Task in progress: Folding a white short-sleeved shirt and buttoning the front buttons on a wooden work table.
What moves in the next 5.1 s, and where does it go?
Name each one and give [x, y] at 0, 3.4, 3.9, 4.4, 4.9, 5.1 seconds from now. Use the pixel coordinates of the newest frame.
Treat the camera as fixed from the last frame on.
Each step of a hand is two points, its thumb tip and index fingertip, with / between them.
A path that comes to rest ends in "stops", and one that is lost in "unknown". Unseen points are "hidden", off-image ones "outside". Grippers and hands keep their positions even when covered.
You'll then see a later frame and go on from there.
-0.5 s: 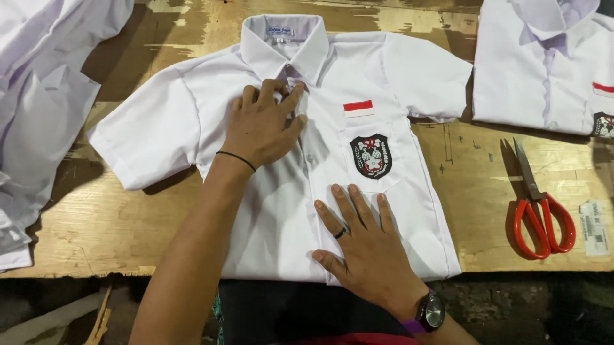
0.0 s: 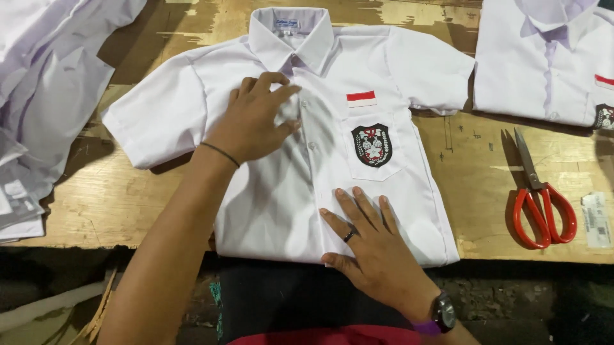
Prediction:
white short-sleeved shirt with pocket badge: [311, 150] [325, 144] [313, 154] [312, 157] [303, 137] [305, 133]
left hand: [298, 124]/[299, 92] [346, 326]/[341, 298] [322, 315]/[332, 289] [357, 332]/[368, 317] [298, 224]/[301, 212] [307, 177]/[306, 174]
right hand: [325, 256]/[322, 210] [348, 286]/[349, 270] [364, 297]/[364, 278] [370, 298]/[365, 272] [327, 174]/[333, 179] [337, 174]/[337, 177]

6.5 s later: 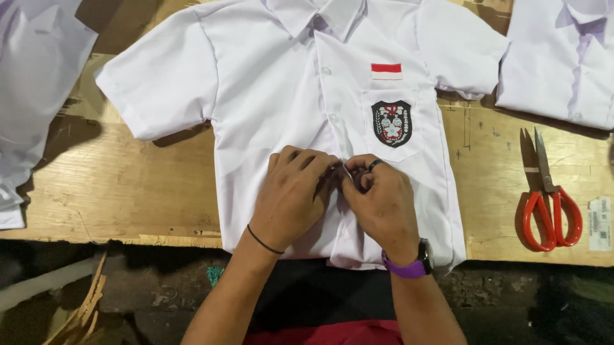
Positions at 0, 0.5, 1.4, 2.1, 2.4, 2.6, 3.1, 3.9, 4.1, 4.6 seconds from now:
right hand: [344, 180]/[345, 174] [348, 172]/[344, 166] [349, 175]/[348, 169] [352, 171]/[350, 169] [350, 171]/[349, 169] [349, 171]/[349, 169] [355, 170]/[350, 174] [352, 170]/[358, 172] [350, 169]/[353, 169] [346, 175]/[345, 169]

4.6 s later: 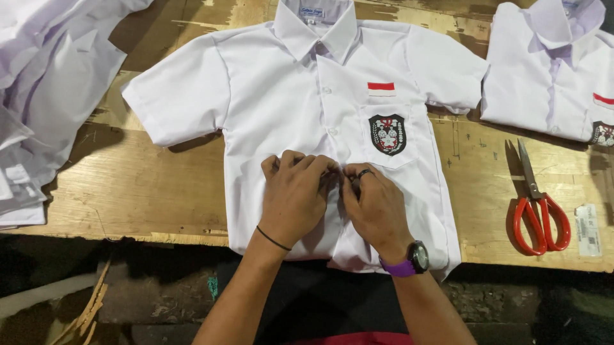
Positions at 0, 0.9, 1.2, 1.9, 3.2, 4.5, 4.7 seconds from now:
left hand: [325, 183]/[331, 175] [326, 176]/[328, 174] [323, 176]/[329, 172] [329, 176]/[334, 173] [331, 169]/[332, 172] [331, 168]/[329, 174] [334, 173]/[331, 168]

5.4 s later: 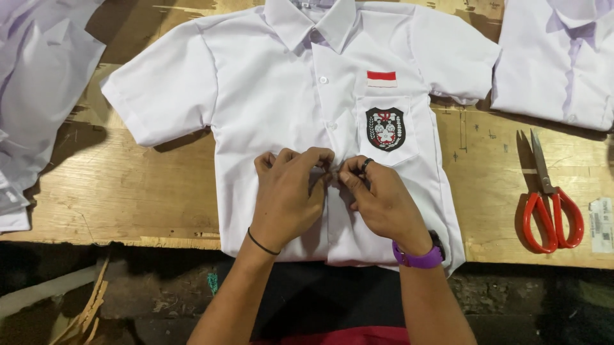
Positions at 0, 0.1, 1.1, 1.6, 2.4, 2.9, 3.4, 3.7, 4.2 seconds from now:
left hand: [319, 180]/[332, 163] [321, 180]/[332, 162] [338, 281]/[318, 246] unknown
right hand: [342, 170]/[337, 180] [343, 171]/[338, 181] [350, 67]/[347, 35] [315, 36]/[322, 24] [331, 226]/[331, 210] [337, 254]/[345, 234] [355, 241]/[352, 240] [362, 241]/[363, 237] [369, 237]/[373, 233]

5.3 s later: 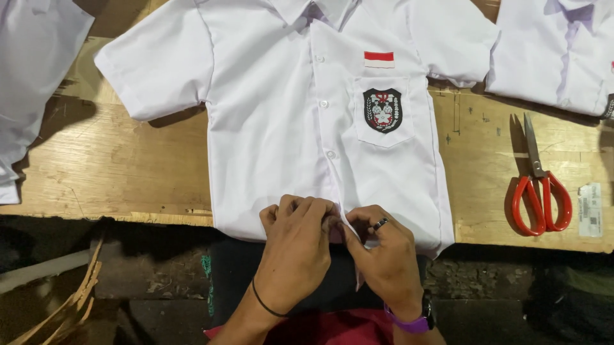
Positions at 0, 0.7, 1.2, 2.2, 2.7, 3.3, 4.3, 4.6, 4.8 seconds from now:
left hand: [320, 225]/[333, 219] [324, 229]/[338, 218] [337, 224]/[340, 217] [335, 225]/[334, 214] [346, 223]/[342, 216] [333, 218]/[336, 216] [337, 222]/[333, 212] [335, 216]/[325, 218] [332, 215]/[323, 216]

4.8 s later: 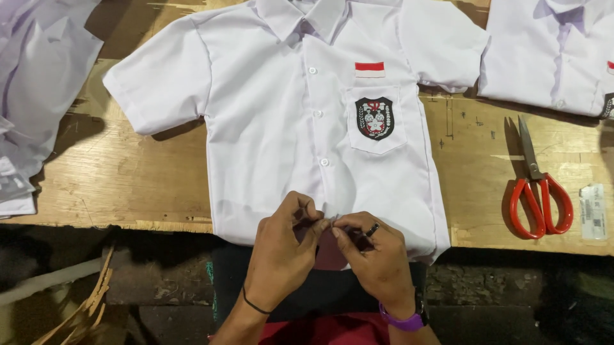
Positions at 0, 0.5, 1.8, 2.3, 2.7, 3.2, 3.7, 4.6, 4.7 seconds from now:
left hand: [324, 220]/[316, 222] [318, 223]/[309, 216] [320, 228]/[306, 211] [317, 227]/[305, 211] [322, 227]/[306, 213] [321, 263]/[312, 252] [338, 273]/[311, 231] [335, 267]/[313, 250] [338, 272]/[313, 256]
right hand: [335, 231]/[335, 224] [336, 233]/[335, 225] [333, 241]/[331, 222] [333, 238]/[329, 225] [339, 232]/[335, 224] [343, 238]/[346, 217] [357, 71]/[355, 54] [306, 20]/[312, 15] [306, 26]/[311, 0]

